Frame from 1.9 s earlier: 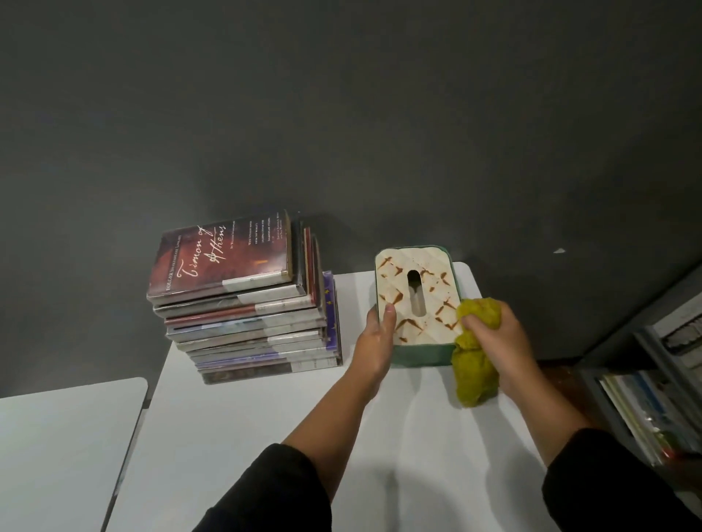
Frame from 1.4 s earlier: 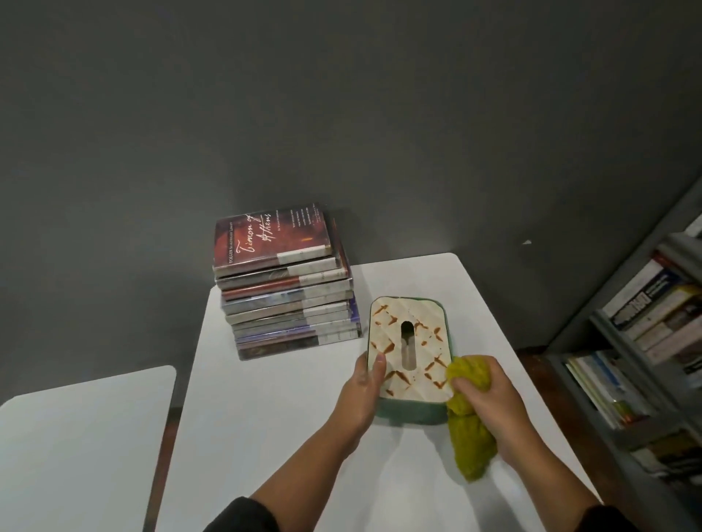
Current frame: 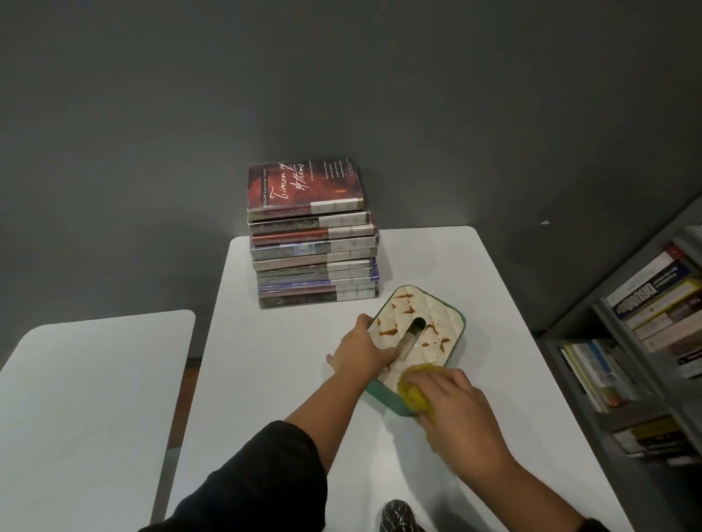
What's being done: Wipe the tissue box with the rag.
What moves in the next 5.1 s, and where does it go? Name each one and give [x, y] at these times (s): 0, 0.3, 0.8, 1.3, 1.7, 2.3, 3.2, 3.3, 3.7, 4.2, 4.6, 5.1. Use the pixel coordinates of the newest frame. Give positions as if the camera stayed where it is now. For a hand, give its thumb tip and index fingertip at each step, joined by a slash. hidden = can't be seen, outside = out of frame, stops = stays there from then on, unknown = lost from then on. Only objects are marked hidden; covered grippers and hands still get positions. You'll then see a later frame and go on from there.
green tissue box with cream lid: [410, 347] [412, 347] [414, 349] [415, 351] [415, 349] [419, 349] [420, 352] [420, 351] [418, 356] [415, 337] [407, 329] [405, 327]
yellow-green rag: [418, 390] [416, 377] [417, 373] [427, 362] [433, 376] [422, 396] [443, 417] [465, 380] [469, 386] [473, 395] [429, 411] [442, 375]
left hand: [402, 344]/[375, 324] [402, 349]/[376, 326] [399, 348]/[378, 322] [402, 347]/[379, 310] [426, 405]/[372, 317] [415, 398]/[376, 310] [414, 401]/[379, 309] [413, 401]/[381, 309] [402, 402]/[384, 308] [377, 354]/[345, 293] [386, 320]/[365, 311] [409, 340]/[357, 294]
right hand: [416, 431]/[402, 389] [410, 417]/[401, 374] [420, 421]/[408, 373] [427, 373]/[418, 341] [420, 356]/[425, 323] [413, 413]/[404, 374] [430, 411]/[419, 379] [455, 374]/[447, 349] [458, 370]/[442, 346] [451, 366]/[446, 340] [411, 386]/[401, 360] [433, 403]/[425, 362]

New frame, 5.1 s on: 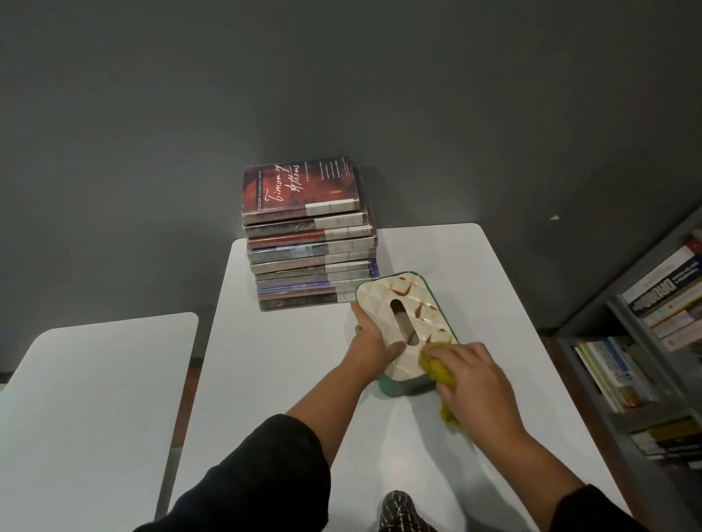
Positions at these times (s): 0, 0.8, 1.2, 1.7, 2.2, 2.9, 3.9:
green tissue box with cream lid: [404, 330] [408, 332] [411, 333] [414, 338] [416, 349] [416, 351] [423, 352]
yellow-green rag: [441, 380] [454, 372] [451, 388] [474, 382] [446, 367] [452, 382] [464, 374]
left hand: [408, 344]/[355, 297] [405, 343]/[361, 294] [406, 343]/[367, 292] [402, 341]/[378, 292] [404, 342]/[386, 313] [403, 342]/[389, 313] [417, 350]/[378, 300]
right hand: [432, 408]/[424, 366] [441, 385]/[430, 363] [430, 377]/[418, 366] [450, 351]/[437, 336] [433, 344]/[417, 330] [439, 345]/[422, 332] [454, 364]/[445, 336]

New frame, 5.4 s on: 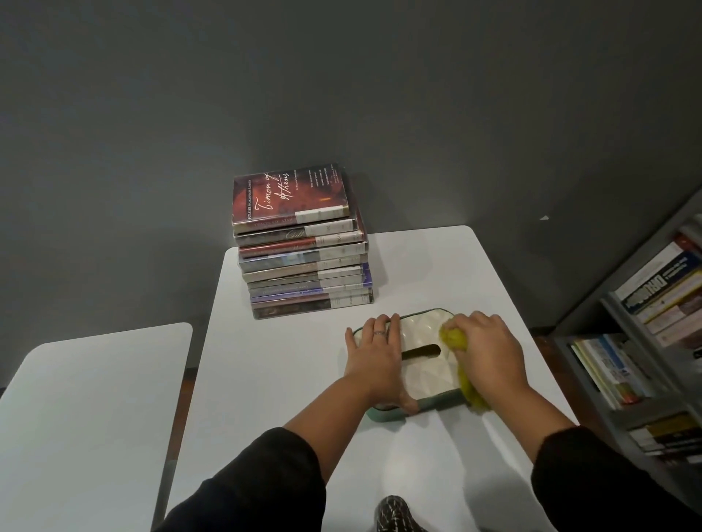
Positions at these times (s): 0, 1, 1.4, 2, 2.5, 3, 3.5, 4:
green tissue box with cream lid: [412, 362] [417, 363] [417, 359] [429, 337] [428, 277] [413, 254] [409, 249] [397, 252]
yellow-green rag: [463, 367] [462, 362] [488, 426] [480, 426] [488, 330] [466, 294] [453, 294] [334, 313]
left hand: [418, 402]/[396, 309] [416, 405]/[401, 310] [424, 397]/[396, 306] [386, 317]/[397, 321] [395, 292]/[387, 273] [393, 269]/[384, 257] [403, 277]/[382, 263] [319, 290]/[324, 290]
right hand: [457, 338]/[447, 317] [457, 320]/[449, 307] [450, 385]/[447, 374] [456, 384]/[454, 349] [464, 298]/[454, 275] [446, 264]/[437, 248] [447, 253]/[443, 240] [348, 276]/[331, 259]

